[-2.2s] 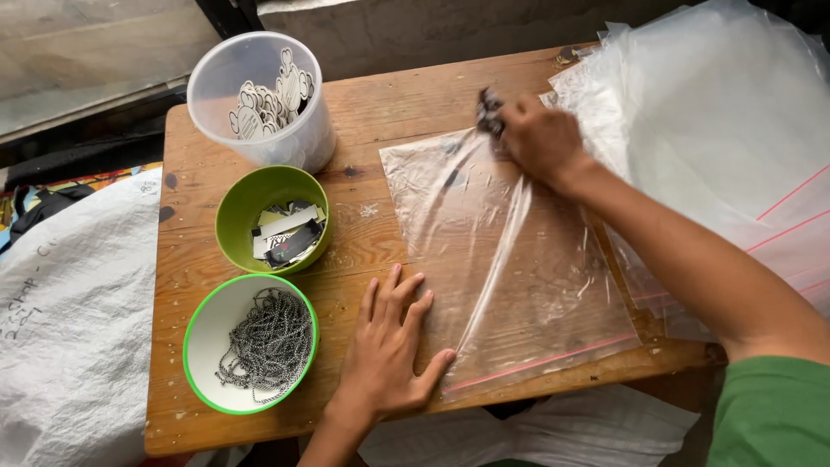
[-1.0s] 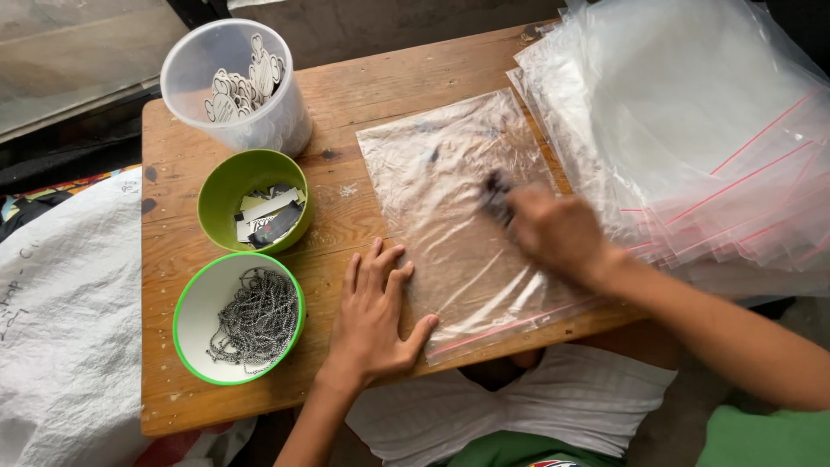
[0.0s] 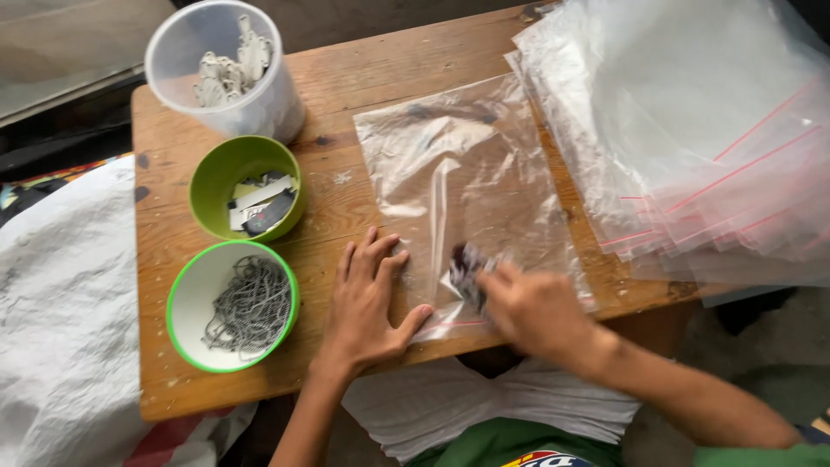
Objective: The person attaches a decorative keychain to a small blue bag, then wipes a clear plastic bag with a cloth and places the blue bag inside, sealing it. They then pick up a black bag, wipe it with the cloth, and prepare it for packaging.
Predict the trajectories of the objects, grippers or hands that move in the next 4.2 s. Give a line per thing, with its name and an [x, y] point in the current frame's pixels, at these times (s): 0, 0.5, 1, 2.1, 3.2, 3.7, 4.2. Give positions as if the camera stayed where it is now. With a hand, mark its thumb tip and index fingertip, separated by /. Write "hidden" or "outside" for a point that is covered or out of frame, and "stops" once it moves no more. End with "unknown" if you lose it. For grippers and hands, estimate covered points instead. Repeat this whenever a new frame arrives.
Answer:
black and white patterned cloth: [468, 275] [413, 336] [413, 348] [386, 200] [460, 238] [528, 255] [437, 271]
left hand: [431, 312]/[408, 258] [384, 274]/[392, 232] [388, 282]/[387, 231] [424, 315]/[420, 249] [424, 317]/[424, 254] [426, 316]/[426, 255] [420, 318]/[420, 248]
right hand: [493, 294]/[487, 275] [444, 357]/[427, 349] [437, 337]/[420, 330] [405, 200]/[399, 196] [472, 243]/[463, 228] [537, 275]/[533, 255] [455, 286]/[434, 271]

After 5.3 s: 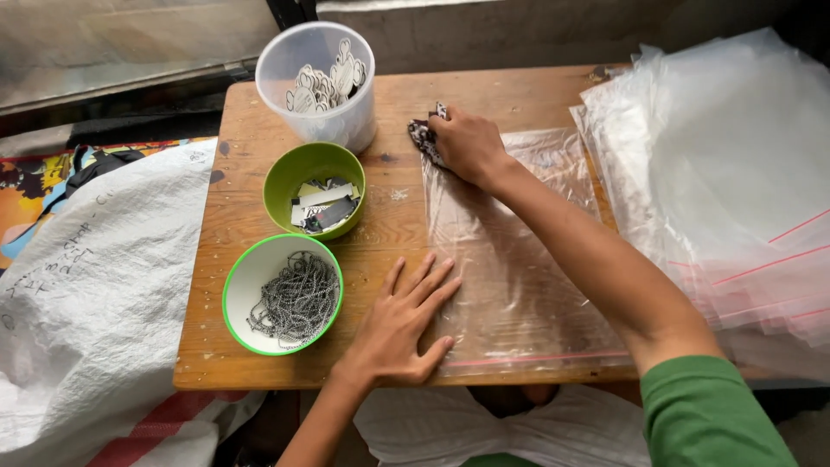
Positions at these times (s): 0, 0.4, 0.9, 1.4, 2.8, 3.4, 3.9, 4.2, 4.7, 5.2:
black and white patterned cloth: [428, 137] [563, 210] [755, 175] [679, 207] [460, 282] [442, 160] [540, 115] [483, 217] [511, 192] [553, 226]
left hand: [452, 343]/[463, 275] [476, 312]/[471, 304] [444, 160]/[474, 173] [457, 184]/[435, 193] [463, 323]/[444, 226] [468, 315]/[452, 235] [478, 318]/[472, 254] [476, 321]/[471, 258] [477, 322]/[470, 262] [477, 324]/[470, 265]
right hand: [443, 136]/[442, 137] [560, 189]/[548, 181] [784, 138]/[757, 133] [703, 180]/[686, 178] [473, 291]/[458, 277] [454, 172]/[441, 160] [559, 127]/[552, 129] [497, 237]/[495, 223] [521, 231]/[515, 210] [547, 261]/[548, 250]

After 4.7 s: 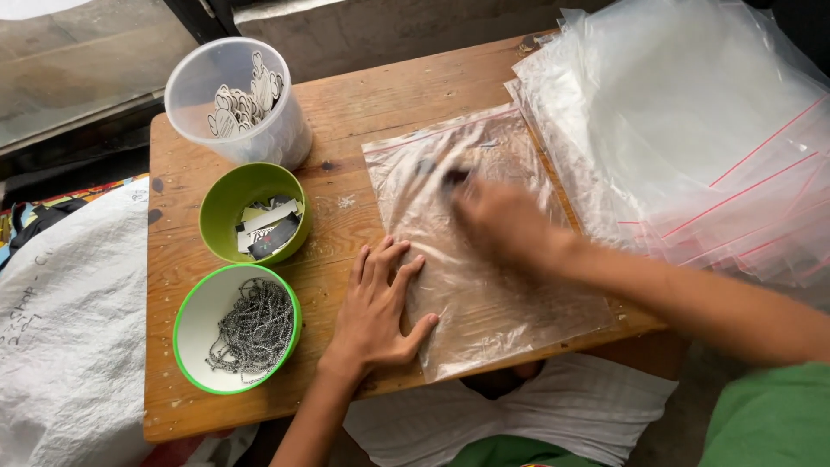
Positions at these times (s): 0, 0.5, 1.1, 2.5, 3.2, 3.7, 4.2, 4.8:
black and white patterned cloth: [454, 183] [498, 209] [538, 288] [365, 184] [511, 119] [532, 304] [401, 370] [369, 167]
left hand: [438, 321]/[422, 261] [439, 323]/[423, 265] [439, 322]/[424, 263] [427, 329]/[405, 254] [433, 328]/[435, 283] [434, 326]/[434, 284] [394, 301]/[419, 259] [416, 349]/[411, 252]
right hand: [471, 220]/[462, 201] [500, 246]/[499, 235] [557, 319]/[547, 297] [378, 202]/[377, 195] [522, 142]/[523, 145] [540, 328]/[531, 314] [426, 377]/[415, 370] [380, 183]/[379, 179]

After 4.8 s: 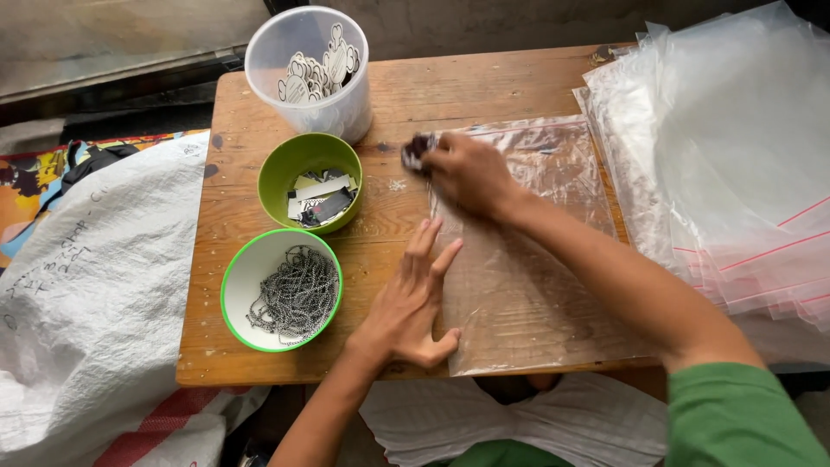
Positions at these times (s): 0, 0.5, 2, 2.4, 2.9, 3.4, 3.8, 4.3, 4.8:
black and white patterned cloth: [420, 154] [712, 142] [749, 157] stops
clear plastic zip bag: [534, 246] [542, 244] [509, 217] [511, 207] [516, 205] [584, 213] stops
small blue bag with skull keychain: hidden hidden hidden hidden hidden hidden outside outside [703, 373]
left hand: [452, 339]/[464, 244] [478, 311]/[479, 297] [508, 300]/[504, 301] [459, 308]/[474, 264] [482, 330]/[464, 283] outside outside outside [729, 325]/[720, 257]
right hand: [433, 171]/[432, 167] [724, 140]/[715, 110] [539, 291]/[542, 256] [585, 264]/[584, 248] [601, 303]/[603, 265] outside outside outside outside/[818, 421]

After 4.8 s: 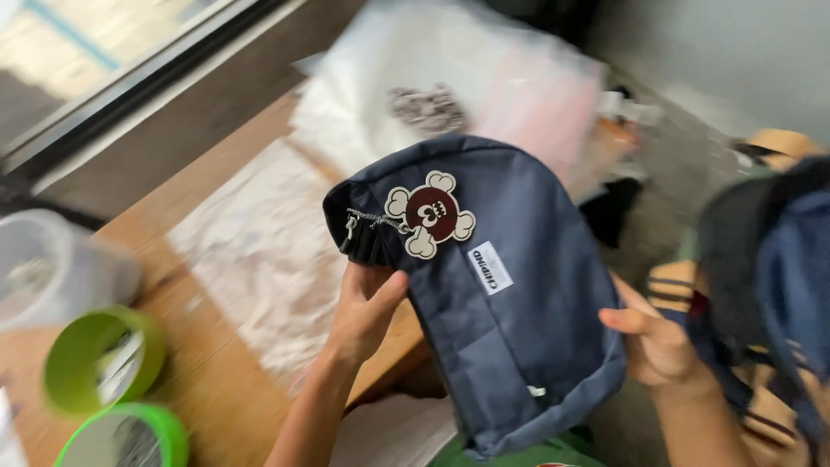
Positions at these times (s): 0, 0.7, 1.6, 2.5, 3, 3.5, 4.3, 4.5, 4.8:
clear plastic zip bag: [270, 259] [270, 259] [287, 254] [268, 256] [271, 255] [282, 263] stops
small blue bag with skull keychain: [493, 288] [348, 294] [438, 278] [426, 306] [325, 299] [316, 298] [300, 270] [290, 256] [287, 256]
left hand: [402, 275]/[400, 219] [289, 266]/[290, 261] [344, 346]/[336, 333] [283, 293]/[283, 296] [300, 297]/[300, 295] [351, 360]/[312, 338] [328, 374]/[288, 364] [317, 358]/[292, 361] [306, 377]/[291, 374]
right hand: [607, 316]/[575, 266] [359, 289]/[330, 238] [435, 285]/[399, 259] [418, 307]/[384, 269] [321, 300]/[334, 265] [334, 318]/[327, 265] [385, 328]/[358, 277] [375, 304]/[358, 273] [387, 300]/[374, 272]

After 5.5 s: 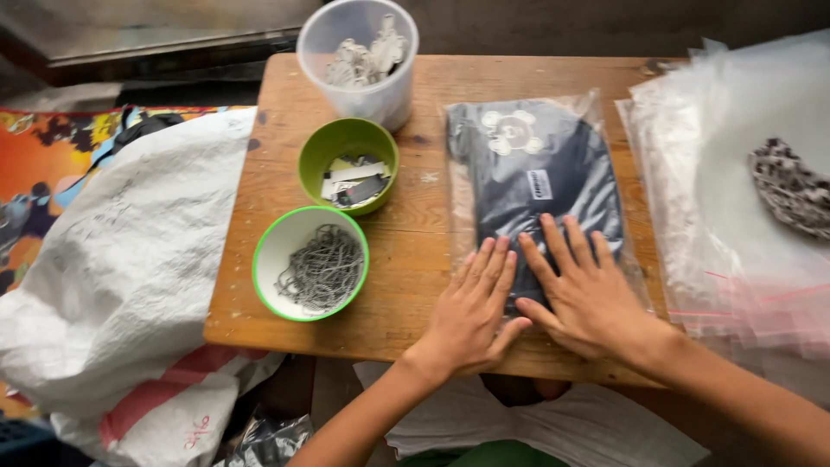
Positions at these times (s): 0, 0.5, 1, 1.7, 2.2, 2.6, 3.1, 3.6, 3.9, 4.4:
black sticker with white lettering: hidden hidden [328, 149] [591, 291] [625, 360] [553, 278] [535, 212] stops
left hand: [533, 322]/[514, 254] [365, 238]/[350, 202] [334, 221]/[330, 191] [570, 269]/[575, 242] [545, 349]/[543, 315] [571, 303]/[559, 309] [557, 355]/[582, 292] [557, 354]/[601, 295] [561, 280]/[584, 255] [552, 289]/[574, 265]
right hand: [520, 306]/[523, 237] [364, 179]/[361, 173] [336, 147]/[331, 143] [631, 316]/[630, 310] [654, 386]/[662, 371] [551, 375]/[570, 305] [540, 322]/[561, 262] [644, 336]/[655, 327] [650, 316]/[653, 311] [661, 314]/[659, 311]

